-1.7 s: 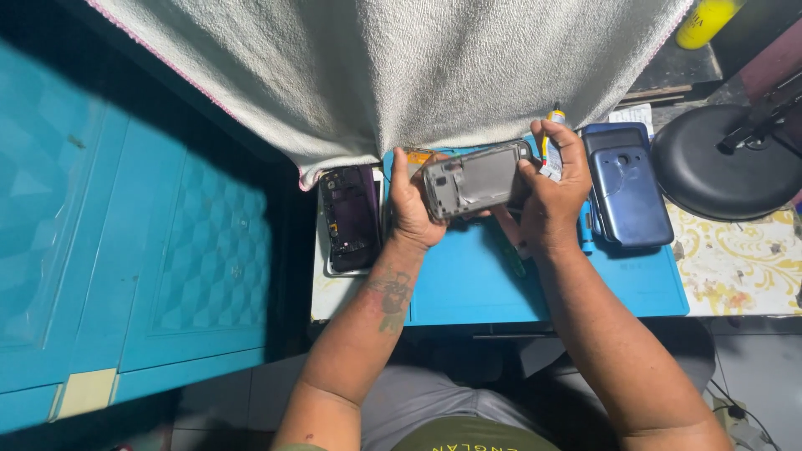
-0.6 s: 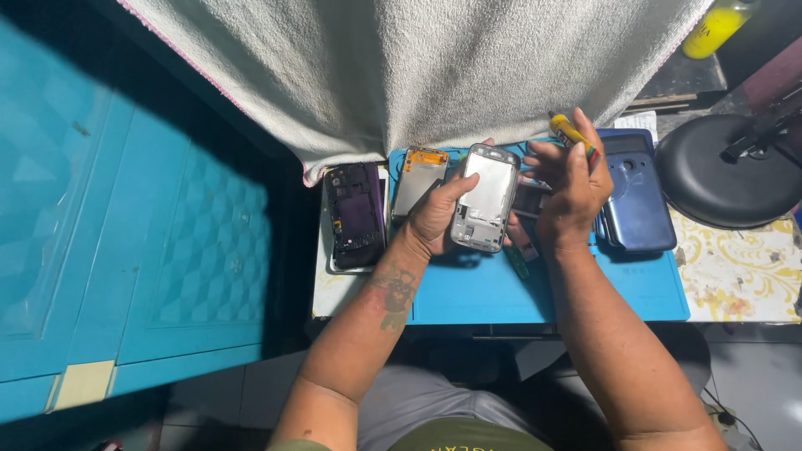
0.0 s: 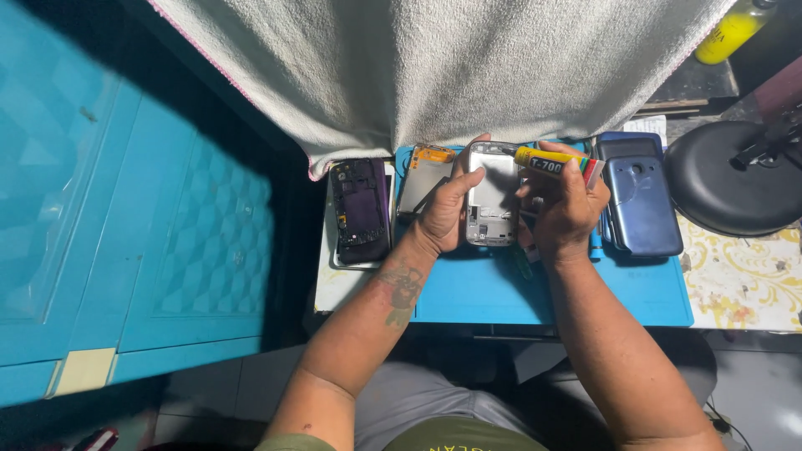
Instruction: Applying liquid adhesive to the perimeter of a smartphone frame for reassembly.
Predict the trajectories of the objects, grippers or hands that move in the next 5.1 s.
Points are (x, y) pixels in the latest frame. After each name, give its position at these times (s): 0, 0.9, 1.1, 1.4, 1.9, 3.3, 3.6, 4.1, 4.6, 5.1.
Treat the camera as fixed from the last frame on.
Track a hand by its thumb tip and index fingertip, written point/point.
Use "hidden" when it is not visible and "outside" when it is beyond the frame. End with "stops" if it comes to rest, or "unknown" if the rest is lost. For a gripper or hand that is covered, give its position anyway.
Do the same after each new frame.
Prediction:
yellow adhesive tube: (554, 164) (535, 163) (536, 163) (535, 162) (531, 162) (518, 175) (520, 176) (522, 173) (521, 176) (534, 171)
left hand: (483, 172)/(485, 135) (484, 167)/(494, 133) (484, 167)/(494, 134) (478, 162)/(493, 134) (472, 160)/(495, 130) stops
right hand: (573, 161)/(544, 142) (527, 164)/(527, 146) (526, 164)/(525, 147) (525, 163)/(525, 147) (521, 164)/(520, 147) (509, 174)/(502, 158) (510, 175)/(504, 161) (511, 174)/(506, 159) (512, 178)/(505, 165) (527, 172)/(522, 154)

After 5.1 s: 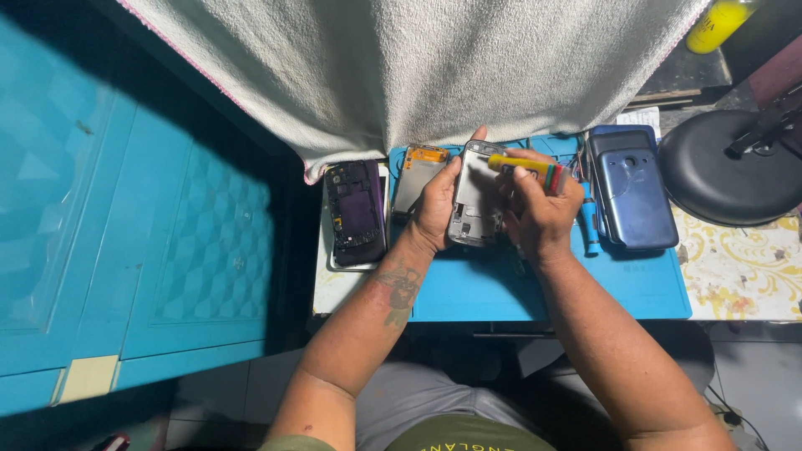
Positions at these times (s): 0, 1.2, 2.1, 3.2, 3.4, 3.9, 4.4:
yellow adhesive tube: (525, 168) (547, 167) (517, 168) (513, 174) (510, 178) (507, 181) (516, 172)
left hand: (463, 161)/(486, 130) (457, 152)/(496, 148) (467, 165)/(493, 172) (468, 164)/(491, 172) (465, 164)/(487, 175) (465, 162)/(488, 169) (469, 164)/(494, 171)
right hand: (518, 169)/(513, 151) (536, 170)/(519, 154) (507, 168)/(502, 154) (500, 175)/(497, 159) (491, 179)/(488, 165) (490, 183)/(487, 171) (504, 171)/(499, 166)

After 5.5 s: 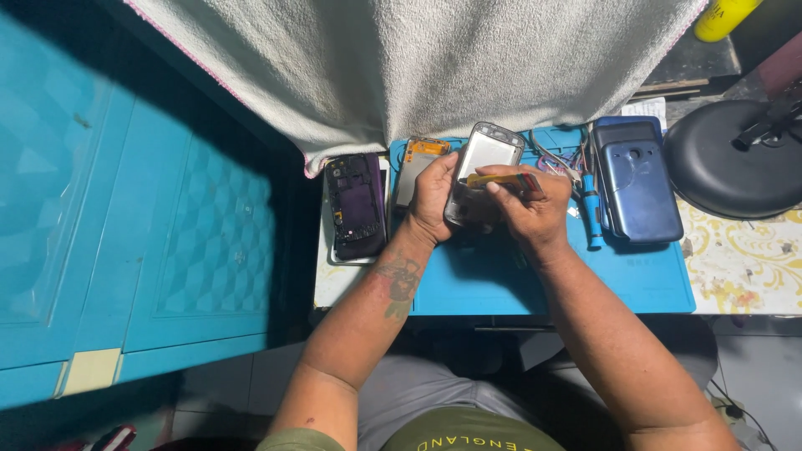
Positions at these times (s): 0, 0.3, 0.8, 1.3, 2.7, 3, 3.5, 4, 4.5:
gray smartphone frame: (484, 177) (481, 176) (478, 174) (481, 175) (480, 172) (472, 164) (463, 158) stops
yellow adhesive tube: (501, 182) (497, 188) (489, 198) (532, 159) (545, 155) (508, 176) (527, 173) (520, 184) (548, 156)
left hand: (459, 152)/(488, 157) (457, 149)/(489, 153) (454, 146)/(486, 150) (455, 144)/(491, 145) (450, 144)/(482, 142) (442, 133)/(475, 130) (427, 129)/(461, 121) (432, 134)/(474, 126) (433, 134)/(456, 120)
right hand: (486, 181)/(483, 171) (480, 189)/(479, 178) (475, 201)/(472, 190) (522, 162)/(521, 143) (528, 153)/(531, 137) (492, 178)/(487, 163) (529, 167)/(503, 161) (511, 165)/(483, 174) (561, 146)/(537, 128)

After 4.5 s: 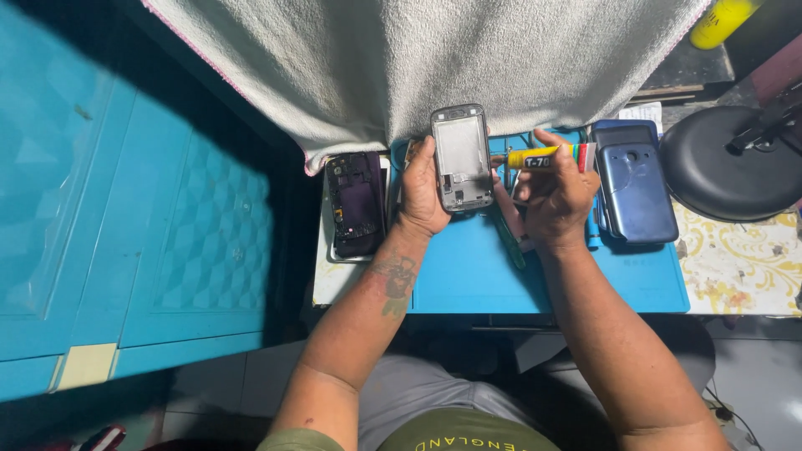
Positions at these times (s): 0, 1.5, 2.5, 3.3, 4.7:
gray smartphone frame: (462, 159) (448, 153) (443, 155) (483, 186) (473, 201)
yellow adhesive tube: (548, 158) (516, 156) (513, 150) (543, 133) (559, 128)
left hand: (435, 134)/(458, 121) (414, 133)/(454, 126) (404, 132)/(447, 123) (469, 176)/(471, 124) (475, 181)/(462, 147)
right hand: (561, 147)/(537, 130) (514, 169)/(500, 147) (522, 174)/(509, 163) (539, 159)/(529, 139) (553, 155)/(546, 133)

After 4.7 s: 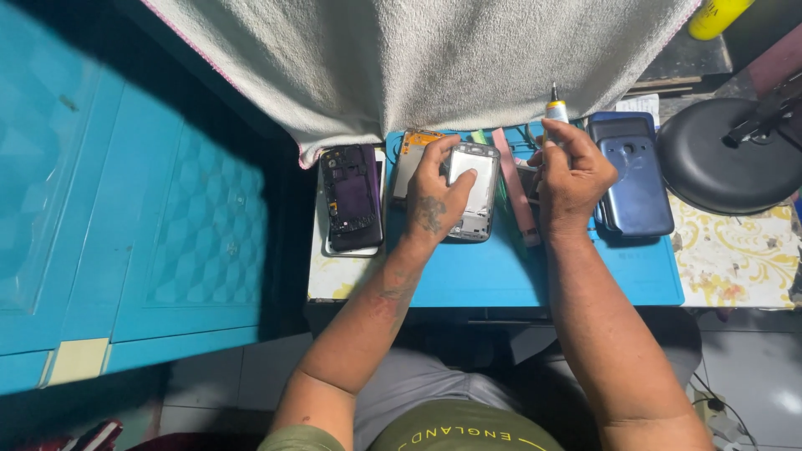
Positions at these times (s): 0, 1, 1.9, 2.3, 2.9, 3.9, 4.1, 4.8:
yellow adhesive tube: (558, 118) (542, 122) (515, 133) (514, 133) (514, 133) (532, 126) (539, 134) (570, 128)
phone display panel with orange flex cable: (412, 163) (412, 163) (412, 163) (435, 177) (436, 166) (442, 161) (440, 163) (442, 169)
left hand: (472, 172)/(459, 137) (469, 169)/(473, 132) (439, 172)/(434, 114) (415, 156)/(409, 98) (428, 152)/(406, 100) (440, 153)/(439, 124) (441, 153)/(439, 124) (452, 156)/(450, 124)
right hand: (552, 145)/(544, 122) (542, 146)/(532, 125) (522, 160)/(505, 139) (525, 160)/(507, 138) (523, 158)/(503, 139) (515, 170)/(527, 112) (548, 139)/(541, 124) (572, 123)/(562, 110)

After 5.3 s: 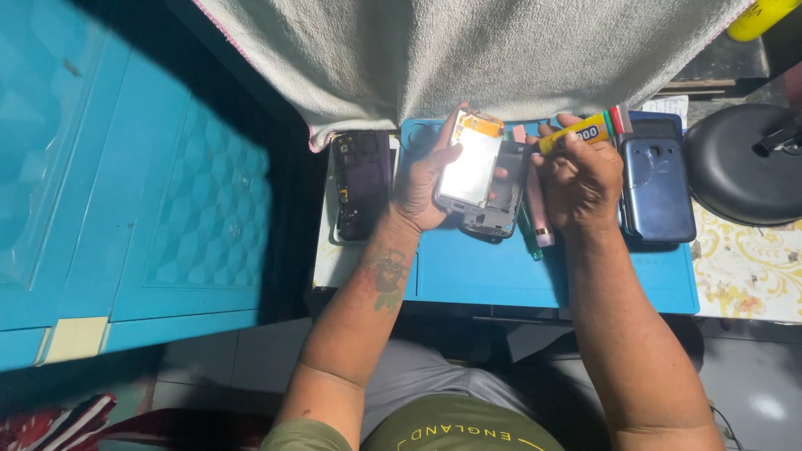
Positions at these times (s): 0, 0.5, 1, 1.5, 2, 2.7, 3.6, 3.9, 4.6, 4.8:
yellow adhesive tube: (581, 133) (567, 139) (559, 147) (552, 148) (561, 143) (571, 136) (548, 149) (550, 148) (556, 143) (562, 140)
phone display panel with orange flex cable: (470, 162) (481, 182) (485, 181) (485, 181) (480, 176) (479, 174) (485, 183) (484, 184) (487, 176) (487, 176)
left hand: (465, 147)/(467, 103) (485, 167)/(503, 131) (498, 155)/(501, 154) (488, 161)/(493, 162) (484, 164)/(491, 162) (483, 138)/(500, 134) (485, 168)/(495, 171) (482, 166)/(493, 169) (488, 161)/(495, 162) (487, 162)/(495, 163)
right hand: (568, 134)/(561, 120) (555, 142)/(550, 126) (544, 153)/(544, 135) (538, 155)/(536, 141) (547, 150)/(541, 134) (564, 137)/(556, 126) (535, 157)/(531, 144) (537, 156)/(534, 143) (545, 148)/(539, 138) (553, 143)/(545, 135)

